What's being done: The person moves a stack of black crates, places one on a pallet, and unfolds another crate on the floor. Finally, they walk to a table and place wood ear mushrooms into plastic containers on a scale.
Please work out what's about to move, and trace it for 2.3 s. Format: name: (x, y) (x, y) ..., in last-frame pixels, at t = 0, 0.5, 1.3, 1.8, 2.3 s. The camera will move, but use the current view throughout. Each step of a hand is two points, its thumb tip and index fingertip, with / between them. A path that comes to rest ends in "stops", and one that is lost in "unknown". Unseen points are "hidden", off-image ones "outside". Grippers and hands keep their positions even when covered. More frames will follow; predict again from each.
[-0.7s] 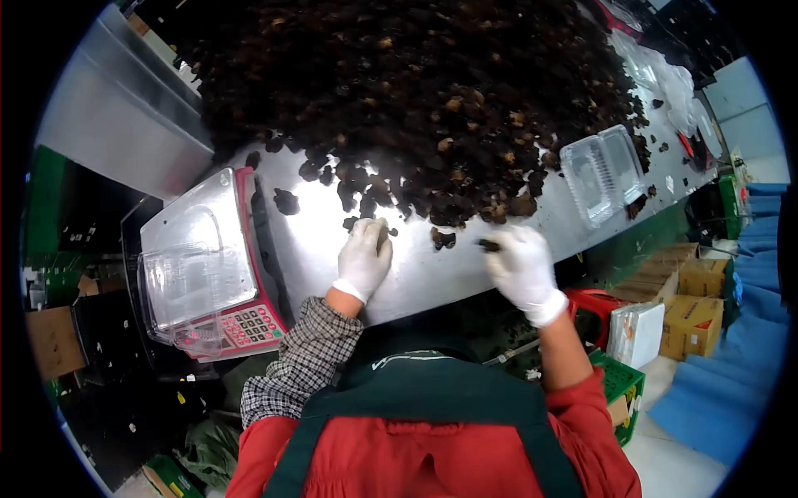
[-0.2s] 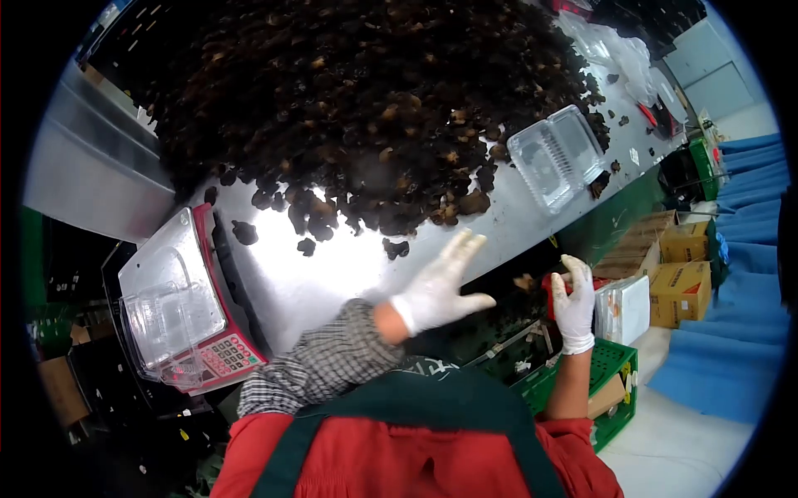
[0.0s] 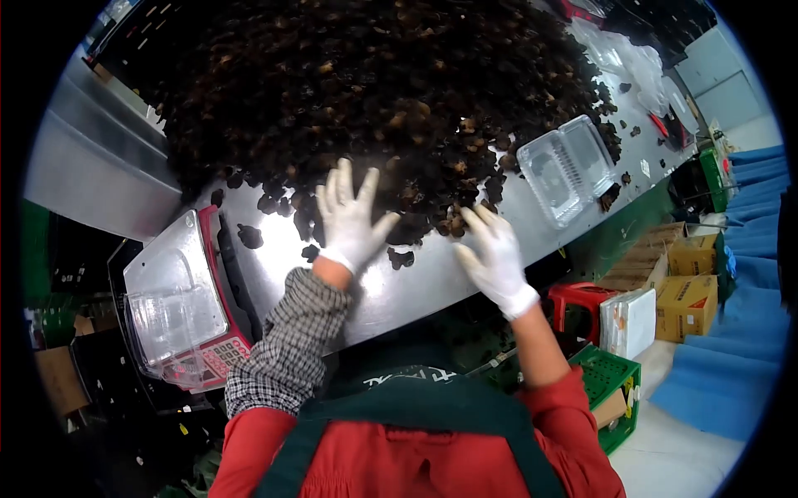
dark wood ear mushroom piece: hidden (301, 303) (519, 213) hidden hidden
handful of wood ear mushrooms: (352, 197) (320, 256) (315, 262) (313, 283) (296, 290)
left hand: (391, 219)/(373, 181) (323, 306)/(296, 282) (324, 293)/(283, 264) (331, 302)/(307, 262) (326, 321)/(270, 282)
right hand: (463, 245)/(472, 211) (322, 309)/(310, 288) (526, 217)/(526, 208) (334, 297)/(316, 274) (330, 224)/(307, 205)

